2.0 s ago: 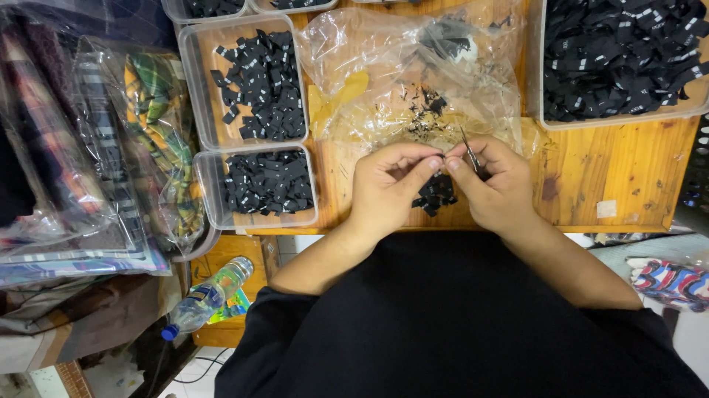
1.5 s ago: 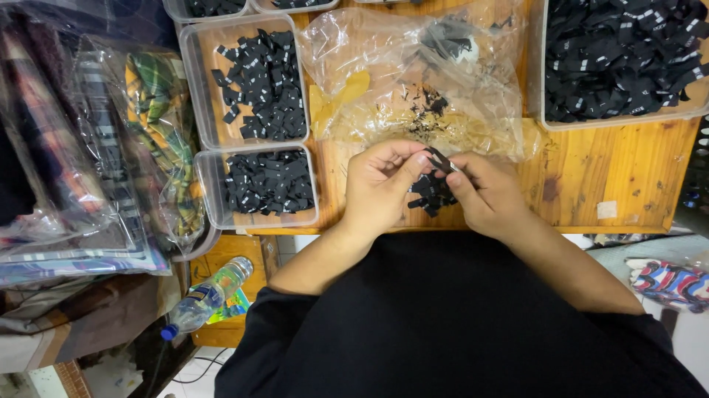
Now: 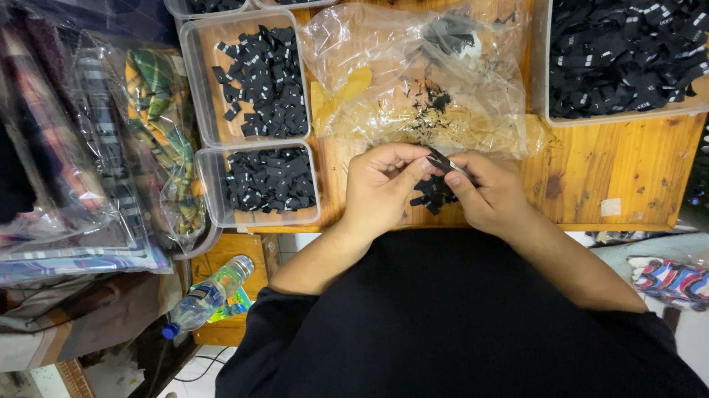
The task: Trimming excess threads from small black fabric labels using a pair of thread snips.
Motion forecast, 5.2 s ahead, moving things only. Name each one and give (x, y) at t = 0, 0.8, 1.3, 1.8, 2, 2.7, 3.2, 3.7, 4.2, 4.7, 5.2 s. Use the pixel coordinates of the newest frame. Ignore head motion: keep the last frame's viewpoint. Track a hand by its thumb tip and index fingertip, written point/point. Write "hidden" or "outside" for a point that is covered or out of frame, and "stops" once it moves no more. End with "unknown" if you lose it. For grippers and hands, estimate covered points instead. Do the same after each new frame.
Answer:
metal thread snips: (442, 163) (443, 157) (452, 155) (467, 157) (470, 158) (470, 161) (477, 153) (490, 155) (494, 154) (596, 148) (625, 118)
small black fabric label: (429, 157) (432, 155) (428, 150) (422, 145) (421, 144) (425, 147) (444, 163) (452, 163) (457, 163) (546, 139) hidden
left hand: (430, 158)/(433, 148) (430, 156)/(433, 150) (421, 151)/(427, 142) (403, 150)/(423, 136) (402, 149)/(420, 133) (407, 153)/(424, 137) (426, 168)/(443, 150) (443, 176)/(447, 163) (441, 174)/(449, 170) (427, 192)/(435, 182) (434, 197)/(419, 210)
right hand: (443, 165)/(438, 169) (450, 157)/(443, 171) (462, 161)/(443, 170) (461, 166)/(468, 132) (465, 168)/(482, 122) (458, 166)/(467, 130) (457, 157)/(457, 148) (467, 153)/(468, 149) (472, 153)/(473, 150) (563, 136)/(560, 144) (593, 115)/(587, 105)

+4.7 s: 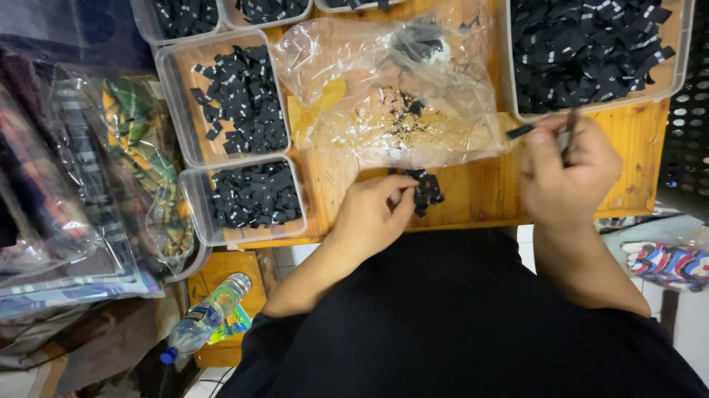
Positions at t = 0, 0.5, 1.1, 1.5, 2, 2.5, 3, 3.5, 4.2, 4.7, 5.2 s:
metal thread snips: (568, 136) (593, 104) (516, 367) hidden hidden hidden (506, 289) (566, 56) (531, 130) (429, 170) (447, 169)
small black fabric label: hidden hidden hidden hidden hidden hidden hidden hidden (465, 140) (287, 161) hidden
left hand: (411, 192)/(417, 181) (416, 196)/(404, 210) (400, 190)/(392, 184) (413, 195)/(405, 186) (412, 196)/(405, 192) (417, 196)/(411, 190) (422, 195)/(418, 191) (421, 192)/(418, 187) (411, 195)/(413, 176) (288, 168)/(293, 163) (374, 194)/(381, 185)
right hand: (536, 127)/(534, 135) (564, 105)/(557, 95) (548, 370)/(472, 343) outside outside outside/(473, 391) (490, 309)/(462, 278) (547, 72)/(573, 58) (486, 133)/(486, 128) (409, 176)/(403, 146) (426, 165)/(419, 154)

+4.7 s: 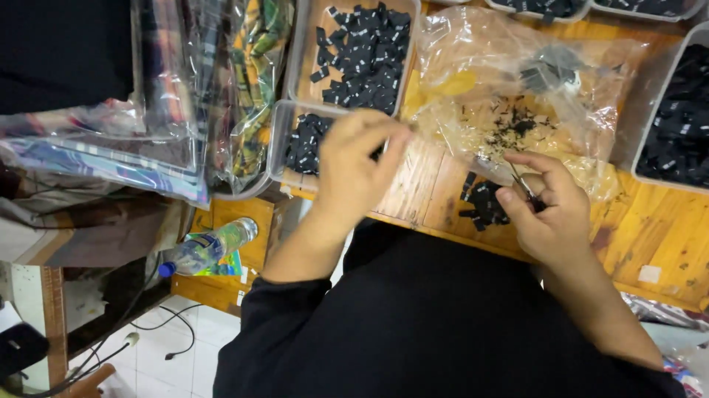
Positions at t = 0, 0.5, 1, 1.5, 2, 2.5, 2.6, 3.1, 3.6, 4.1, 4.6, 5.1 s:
metal thread snips: (526, 189) (536, 196) (547, 203) (524, 193) (540, 176) (524, 171) (519, 170) (507, 170) stops
small black fabric label: (471, 178) (471, 178) (471, 178) (481, 176) (505, 166) (503, 156) (503, 155) (501, 153) (504, 156) stops
left hand: (410, 134)/(413, 132) (461, 191)/(470, 186) (468, 187)/(472, 185) (480, 179)/(481, 169) (501, 165)/(507, 157) (500, 156)/(492, 150) (500, 156)/(491, 151) (499, 150)/(492, 135) (505, 156)/(496, 142) stops
right hand: (503, 187)/(509, 158) (515, 184)/(515, 172) (525, 190)/(526, 177) (499, 190)/(501, 176) (515, 176)/(513, 165) (535, 174)/(504, 179) (531, 176)/(500, 184) (517, 177)/(498, 191) (520, 175)/(504, 191) stops

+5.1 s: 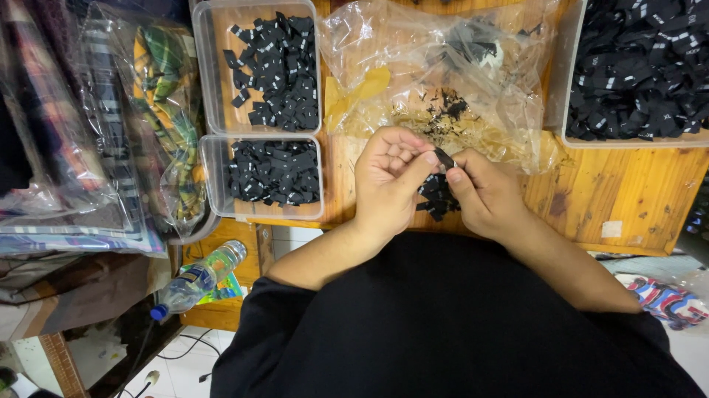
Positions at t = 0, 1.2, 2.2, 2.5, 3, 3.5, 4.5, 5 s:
metal thread snips: (444, 159) (443, 157) (484, 167) (477, 169) (487, 162) (476, 168) (443, 171) (443, 171)
small black fabric label: (435, 151) (435, 150) (445, 168) (446, 163) (448, 167) (439, 163) (435, 169) (436, 169)
left hand: (433, 154)/(418, 142) (433, 153)/(422, 142) (444, 171)/(436, 145) (440, 172)/(430, 142) (453, 175)/(451, 144) (434, 164)/(438, 156) (437, 174)/(440, 170) (437, 172)/(439, 171)
right hand: (453, 165)/(448, 181) (453, 162)/(450, 179) (457, 166)/(457, 165) (453, 171)/(456, 168) (456, 164)/(455, 162) (474, 173)/(452, 170) (453, 180)/(450, 191) (452, 180)/(452, 192)

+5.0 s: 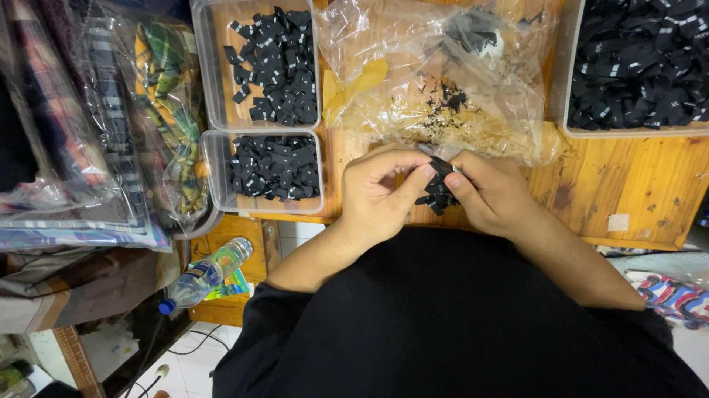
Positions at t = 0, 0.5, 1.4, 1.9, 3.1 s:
metal thread snips: (441, 165) (438, 164) (440, 161) (465, 142) (549, 67)
small black fabric label: (431, 161) (428, 159) (433, 155) (427, 146) hidden
left hand: (433, 164)/(435, 163) (428, 162)/(431, 163) (431, 158)/(434, 159) (413, 150)/(428, 137) (404, 182)/(400, 167)
right hand: (450, 173)/(450, 186) (450, 172)/(452, 184) (448, 170)/(451, 178) (474, 151)/(458, 170) (513, 48)/(517, 72)

